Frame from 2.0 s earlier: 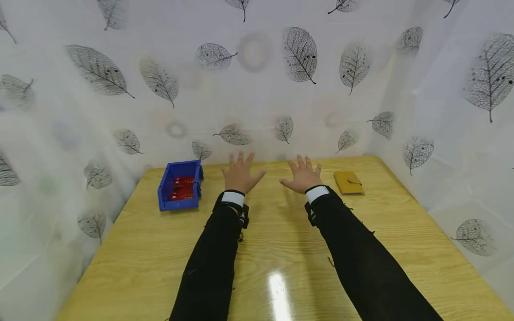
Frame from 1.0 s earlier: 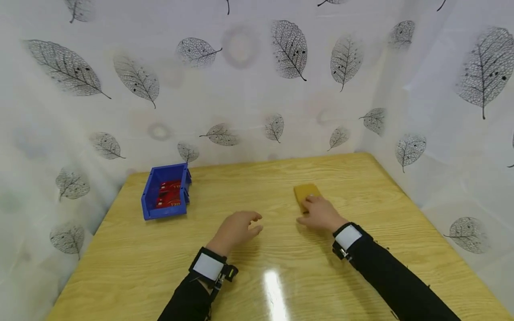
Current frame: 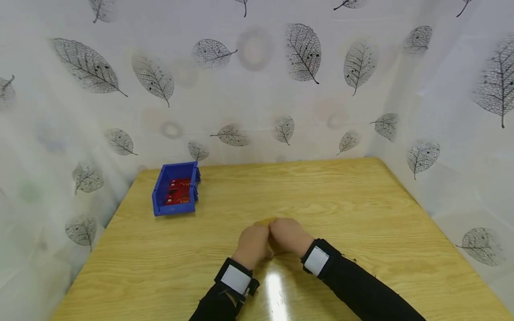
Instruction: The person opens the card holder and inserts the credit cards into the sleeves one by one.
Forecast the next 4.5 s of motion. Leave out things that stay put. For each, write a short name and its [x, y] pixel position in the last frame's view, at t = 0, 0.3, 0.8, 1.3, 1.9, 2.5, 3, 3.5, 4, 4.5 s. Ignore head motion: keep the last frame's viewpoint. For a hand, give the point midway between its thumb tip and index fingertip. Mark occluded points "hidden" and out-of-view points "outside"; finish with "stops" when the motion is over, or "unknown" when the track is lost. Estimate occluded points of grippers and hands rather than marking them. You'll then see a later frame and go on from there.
yellow card holder: [268, 226] [269, 229] [272, 227] [262, 230] [260, 229] [264, 229] [257, 228] [260, 229] [258, 228] [256, 228]
left hand: [268, 248] [268, 248] [280, 234] [239, 224] [265, 219] [249, 213] [271, 221] [265, 219] [244, 220] [273, 226]
right hand: [275, 236] [275, 238] [305, 231] stops

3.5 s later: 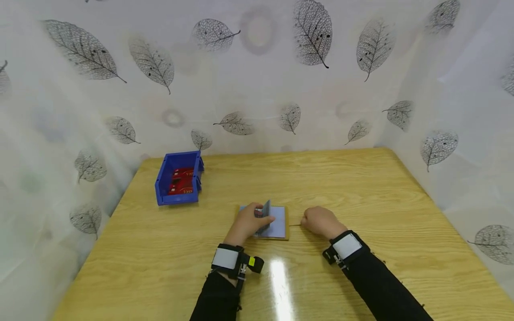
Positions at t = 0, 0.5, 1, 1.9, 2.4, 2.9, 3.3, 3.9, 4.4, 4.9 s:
red credit card: hidden hidden hidden hidden hidden hidden hidden [188, 172] [183, 170] [252, 205]
left hand: [269, 212] [248, 213] [278, 219] unknown
right hand: [307, 224] [307, 224] [306, 224] [306, 225] [307, 224] [306, 225] [306, 224] [306, 225] [303, 218] [275, 222]

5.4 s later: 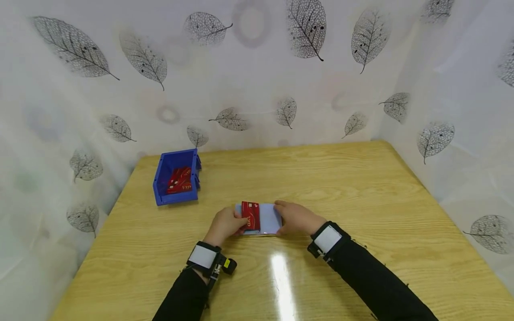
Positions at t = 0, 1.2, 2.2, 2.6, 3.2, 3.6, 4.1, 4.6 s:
yellow card holder: [260, 219] [260, 219] [259, 218] [268, 216] [278, 218] stops
red credit card: [251, 216] [261, 218] [272, 218] [281, 216] [290, 216] [290, 217] [289, 217] [275, 214]
left hand: [244, 224] [255, 228] [267, 225] [264, 227] [264, 231] stops
right hand: [274, 221] [275, 221] [276, 218] [286, 216] [292, 215] [291, 216] [287, 215] [271, 205]

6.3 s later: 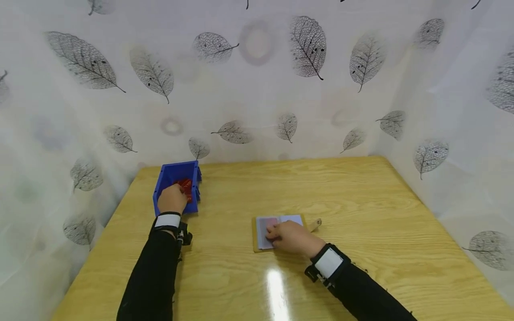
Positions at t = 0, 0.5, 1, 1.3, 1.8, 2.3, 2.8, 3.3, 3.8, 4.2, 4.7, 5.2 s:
red credit card: hidden hidden hidden [184, 185] [199, 174] [261, 211] [277, 212] [289, 227] [287, 230] [284, 230] [276, 231] [272, 233]
left hand: [181, 193] [179, 196] [185, 196] [176, 195] [192, 185] [254, 220] [269, 224] [266, 240] stops
right hand: [269, 242] [269, 242] [270, 244] [270, 244] [268, 239] [268, 212] [283, 208] [294, 219] [293, 224] [289, 224] [280, 225] [279, 227]

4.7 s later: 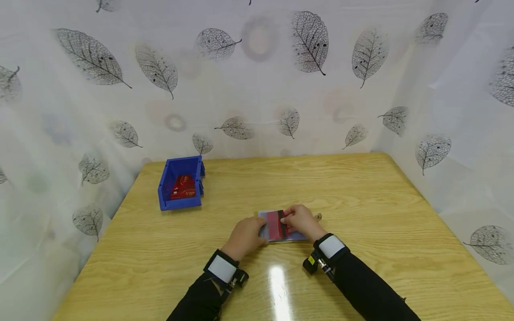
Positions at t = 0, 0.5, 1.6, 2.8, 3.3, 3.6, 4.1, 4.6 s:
yellow card holder: [281, 226] [281, 228] [271, 231] [265, 235] stops
red credit card: [277, 225] [274, 227] [257, 229] [252, 233] stops
red credit card: hidden hidden hidden hidden hidden [195, 187] [204, 194] [226, 182]
blue plastic bin: [181, 184] [181, 184] [181, 184] [181, 184] [181, 184] [190, 189] [196, 195] [195, 196]
left hand: [265, 238] [267, 237] [258, 239] [184, 190] [190, 193] [197, 198] [200, 198] [222, 175]
right hand: [282, 219] [281, 221] [282, 229] [284, 237] stops

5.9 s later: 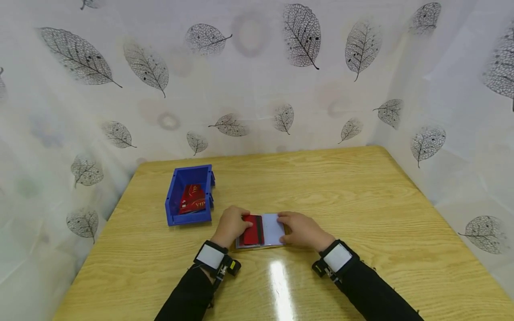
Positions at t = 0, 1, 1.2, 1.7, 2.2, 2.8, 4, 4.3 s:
yellow card holder: [262, 231] [261, 231] [261, 230] [262, 230] [262, 231] [277, 229] [290, 226] [291, 226]
red credit card: hidden hidden hidden [251, 230] [250, 231] [266, 229] hidden hidden
red credit card: [253, 230] [270, 230] [273, 229] [273, 229] [274, 229] [287, 227] [274, 228] [272, 229]
left hand: [251, 219] [266, 219] [269, 217] [257, 227] [247, 238] [263, 240] [269, 229] [272, 234]
right hand: [278, 230] [277, 229] [277, 229] [274, 230] [274, 230] [284, 220] [274, 232] [275, 234]

